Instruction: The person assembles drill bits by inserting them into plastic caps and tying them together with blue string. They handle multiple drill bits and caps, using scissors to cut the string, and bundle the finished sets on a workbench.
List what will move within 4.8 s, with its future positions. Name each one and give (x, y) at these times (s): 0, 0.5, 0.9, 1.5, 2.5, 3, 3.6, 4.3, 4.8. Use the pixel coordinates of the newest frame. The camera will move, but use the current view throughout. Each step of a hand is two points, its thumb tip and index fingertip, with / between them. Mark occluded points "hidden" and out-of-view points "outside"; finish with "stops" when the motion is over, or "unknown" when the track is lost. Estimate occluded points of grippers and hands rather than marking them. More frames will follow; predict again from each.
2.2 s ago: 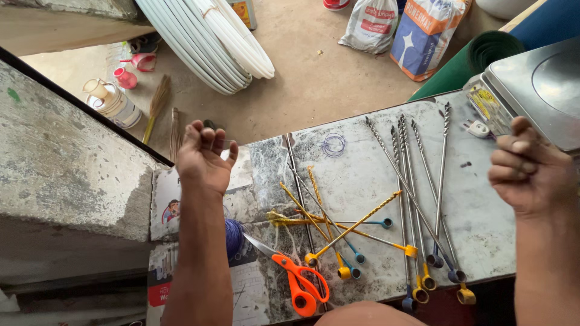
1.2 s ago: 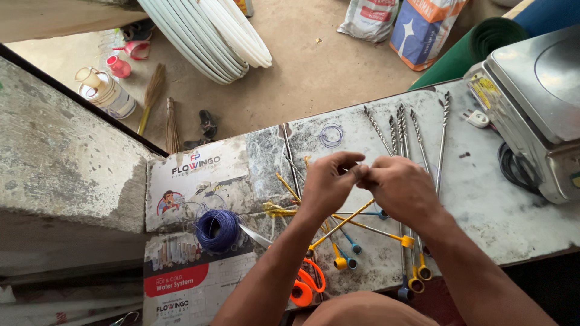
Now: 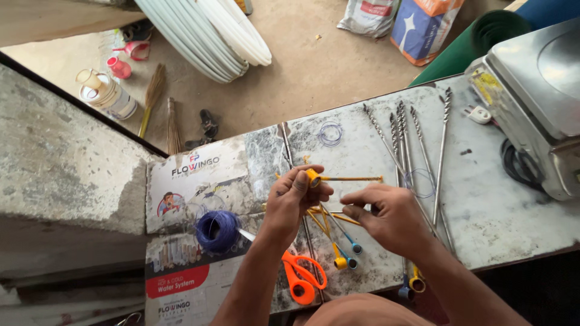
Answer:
length of blue string: (417, 182) (418, 183) (421, 184) (378, 169) (336, 191) (334, 171) (347, 175) (340, 166) (328, 156)
gold drill bit with yellow cap: (344, 178) (361, 176) (350, 187) hidden (369, 199) (359, 201) (361, 181) (353, 171) (349, 169)
gold drill bit with yellow cap: (329, 231) (329, 231) (329, 231) (329, 231) (308, 187) (315, 182) (313, 178) (330, 207) (315, 155)
left hand: (305, 173)/(322, 172) (331, 176)/(340, 171) (334, 180)/(341, 179) (365, 180)/(368, 171) (296, 184)/(290, 167) (303, 153)/(303, 131) (294, 138)/(301, 131) (295, 132)/(310, 131) (304, 135)/(315, 124)
right hand: (348, 209)/(345, 199) (350, 201)/(351, 197) (345, 195)/(366, 189) (350, 192)/(349, 194) (352, 203)/(334, 183) (354, 179)/(345, 171) (369, 147)/(367, 139) (356, 139)/(353, 133) (331, 152)/(331, 144)

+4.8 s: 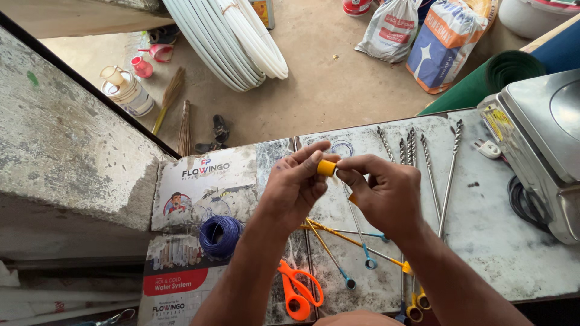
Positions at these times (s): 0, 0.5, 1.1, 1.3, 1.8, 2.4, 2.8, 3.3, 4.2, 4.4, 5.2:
length of blue string: (336, 174) (363, 186) (394, 199) (382, 174) (333, 166) (330, 180) (327, 183) (319, 193) (353, 117) (380, 121) (458, 140)
gold drill bit with yellow cap: (357, 190) (353, 187) (399, 186) (399, 195) (374, 210) (365, 220) (356, 225) (344, 228) (389, 179) (414, 170) (430, 175)
gold drill bit with yellow cap: (324, 172) (348, 174) (374, 187) (374, 193) (367, 202) (359, 208) (348, 216) (334, 222) (383, 178) (417, 172) (411, 177)
gold drill bit with blue cap: (324, 245) (324, 245) (312, 226) (312, 224) (313, 232) (294, 240) (298, 232) (318, 210) (372, 173) (385, 166) (398, 157)
left hand: (315, 152)/(326, 141) (350, 139)/(352, 110) (351, 293)/(360, 279) (353, 268)/(356, 255) (296, 164)/(300, 151) (294, 165)/(303, 159) (289, 161)/(311, 157) (296, 151)/(300, 159) (332, 34)/(343, 43) (387, 53)/(395, 61) (380, 161)/(374, 157)
right hand: (339, 171)/(340, 163) (345, 164)/(343, 144) (392, 144)/(391, 138) (381, 161)/(379, 154) (351, 177)/(353, 169) (345, 185)/(347, 179) (337, 186)/(337, 178) (328, 197)/(328, 184) (416, 138)/(413, 128) (428, 133)/(419, 121) (478, 107)/(474, 103)

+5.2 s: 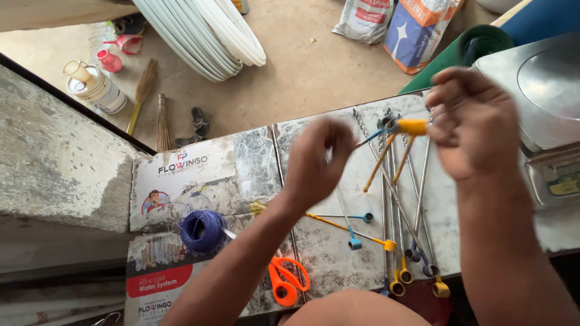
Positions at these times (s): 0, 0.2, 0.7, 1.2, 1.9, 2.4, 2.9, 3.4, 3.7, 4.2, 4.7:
length of blue string: (430, 118) (464, 100) (371, 159) (340, 172) (320, 177) (281, 136) (447, 123) (484, 127) outside (510, 138) (417, 134)
gold drill bit with yellow cap: (405, 154) (430, 126) (373, 143) hidden hidden (343, 162) (422, 169) (447, 167) (433, 175) (418, 169) (423, 58)
gold drill bit with yellow cap: (382, 158) (400, 135) (368, 140) (347, 163) (319, 196) (330, 155) (402, 171) (407, 173) (409, 171) (402, 177) (396, 93)
gold drill bit with blue cap: (370, 139) (415, 158) (366, 182) (336, 226) (307, 212) (336, 191) (371, 159) (381, 152) (441, 144) (390, 177) (352, 118)
silver drill bit with blue cap: (343, 204) (343, 204) (323, 184) (289, 172) (307, 187) (299, 152) (379, 160) (366, 131) (397, 159) (356, 173) (335, 97)
gold and silver drill bit with yellow cap: (337, 225) (337, 225) (337, 225) (337, 225) (337, 225) (337, 225) (337, 225) (337, 225) (337, 225) (315, 205) (244, 174)
small coil of blue string: (322, 137) (322, 137) (323, 141) (314, 196) stops
left hand: (356, 143)/(349, 140) (351, 238)/(354, 223) (328, 206)/(326, 192) (285, 164)/(305, 144) (301, 169)/(315, 167) (269, 114)/(280, 122) (405, 51)/(404, 57) (371, 117)/(374, 112) (371, 254)/(377, 242) (336, 217)/(344, 207) (244, 145)/(263, 135)
right hand: (448, 83)/(443, 79) (480, 70)/(475, 66) (381, 153)/(376, 150) (321, 211)/(323, 218) (323, 182)/(325, 188) (348, 146)/(344, 148) (458, 107)/(445, 78) (479, 101)/(473, 97) (469, 104)/(466, 97) (394, 126)/(391, 120) outside

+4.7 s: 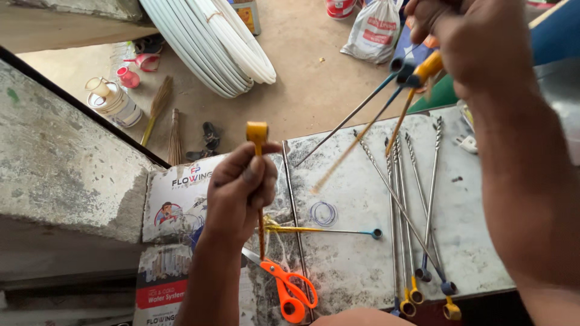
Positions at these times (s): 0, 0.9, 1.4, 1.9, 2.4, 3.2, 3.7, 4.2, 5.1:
length of blue string: (424, 152) (309, 145) (298, 153) (303, 146) (324, 139) (330, 122) (330, 103) (336, 117) (313, 120)
gold drill bit with yellow cap: (430, 81) hidden hidden (346, 179) (331, 175) (337, 158) (288, 171) (295, 202) (288, 209)
gold drill bit with yellow cap: (403, 113) (303, 190) (301, 189) (299, 179) (322, 170) (334, 169) (320, 173) (334, 169) (333, 179)
gold drill bit with blue cap: (361, 136) (340, 177) (338, 176) (339, 180) (316, 190) (318, 192) (309, 198) (318, 192) (323, 203)
silver drill bit with blue cap: (346, 118) (338, 243) (337, 241) (322, 224) (264, 183) (293, 205) (293, 212) (292, 197) (294, 207)
gold and silver drill bit with yellow cap: (260, 188) (273, 136) (278, 145) (272, 190) (262, 148) (298, 205) (292, 209) (297, 205) (301, 217)
left hand: (258, 160)/(276, 151) (272, 144)/(281, 134) (275, 150)/(286, 141) (282, 137)/(293, 135) (233, 103)/(238, 112) (273, 78)/(275, 88) (286, 92)/(287, 98) (312, 85)/(310, 95) (281, 100)/(278, 107)
right hand: (414, 19)/(408, 19) (307, 154)/(311, 166) (306, 157)/(309, 164) (304, 145)/(309, 152) (327, 123)/(323, 127) (335, 110)/(340, 106) (391, 96)/(391, 97) (357, 92)/(344, 76) (441, 115)/(433, 118)

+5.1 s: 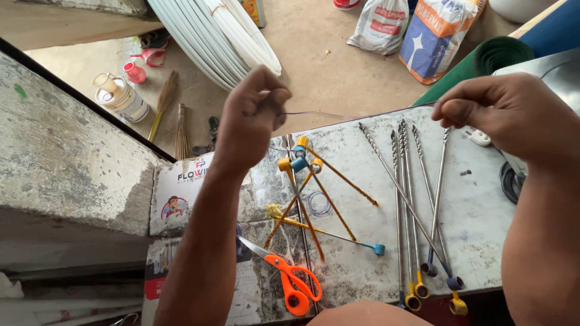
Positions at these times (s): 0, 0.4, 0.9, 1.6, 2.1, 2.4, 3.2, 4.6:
length of blue string: (317, 113) (261, 134) (360, 159) (322, 147) (313, 89) (317, 91) (340, 122) (341, 122)
gold drill bit with yellow cap: (292, 204) (293, 207) (305, 215) (314, 224) (310, 225) (311, 225) (312, 227) (317, 224)
gold drill bit with yellow cap: (337, 173) (338, 174) (349, 185) (343, 178) (352, 185) (353, 186) (350, 186) (360, 193)
gold drill bit with blue cap: (327, 197) (329, 199) (337, 208) (347, 209) (343, 212) (345, 216) stops
silver drill bit with blue cap: (298, 201) (298, 205) (300, 221) (300, 213) (299, 210) (300, 213) (303, 223) (302, 230)
gold and silver drill bit with yellow cap: (304, 211) (302, 215) (283, 221) (292, 211) (295, 211) (294, 212) (295, 213) (291, 221)
blue-capped drill bit with yellow tassel: (324, 233) (324, 233) (324, 233) (324, 233) (336, 240) (385, 311) (404, 242) (343, 163)
left hand: (284, 93)/(281, 100) (244, 77)/(248, 84) (355, 119)/(364, 109) (320, 113)/(322, 123) (307, 102)/(309, 118) (311, 104)/(313, 119) (326, 135)/(329, 142) (333, 124)/(339, 121)
right hand: (449, 107)/(441, 110) (523, 49)/(503, 69) (361, 123)/(367, 113) (375, 229)/(379, 217) (391, 264)/(375, 256) (437, 291)/(418, 298) (393, 220)/(381, 209) (352, 124)/(358, 95)

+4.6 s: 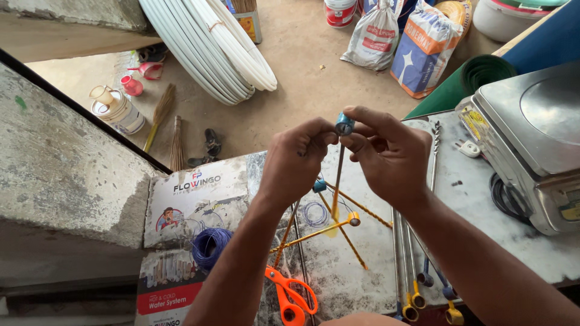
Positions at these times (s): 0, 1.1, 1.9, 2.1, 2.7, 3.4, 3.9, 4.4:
length of blue string: (336, 133) (356, 140) (364, 160) (229, 135) (287, 97) (326, 82) (367, 90) (349, 92)
gold drill bit with yellow cap: (314, 234) (314, 234) (298, 213) (302, 215) (353, 210) (374, 187) (375, 157) (354, 172)
gold drill bit with yellow cap: (355, 203) (357, 202) (333, 186) (336, 192) (328, 202) (341, 180) (356, 147) hidden
gold drill bit with blue cap: (343, 226) (344, 227) (323, 204) (324, 211) (320, 174) (355, 179) (336, 152) hidden
silver drill bit with blue cap: (298, 240) (300, 240) (280, 185) (261, 239) (303, 215) (317, 167) (318, 164) (323, 190)
gold and silver drill bit with yellow cap: (287, 231) (287, 235) (276, 196) (266, 195) (295, 230) (326, 175) (354, 181) (366, 191)
blue-capped drill bit with yellow tassel: (339, 172) (358, 188) (398, 176) (374, 204) (385, 206) (358, 211) (324, 169) (339, 182)
left hand: (328, 136)/(334, 132) (338, 159)/(345, 153) (240, 105)/(250, 118) (165, 29)/(192, 62) outside outside (328, 8)/outside (351, 117)/(355, 114)
right hand: (346, 136)/(352, 108) (354, 159)/(355, 150) (541, 7)/(545, 15) unknown

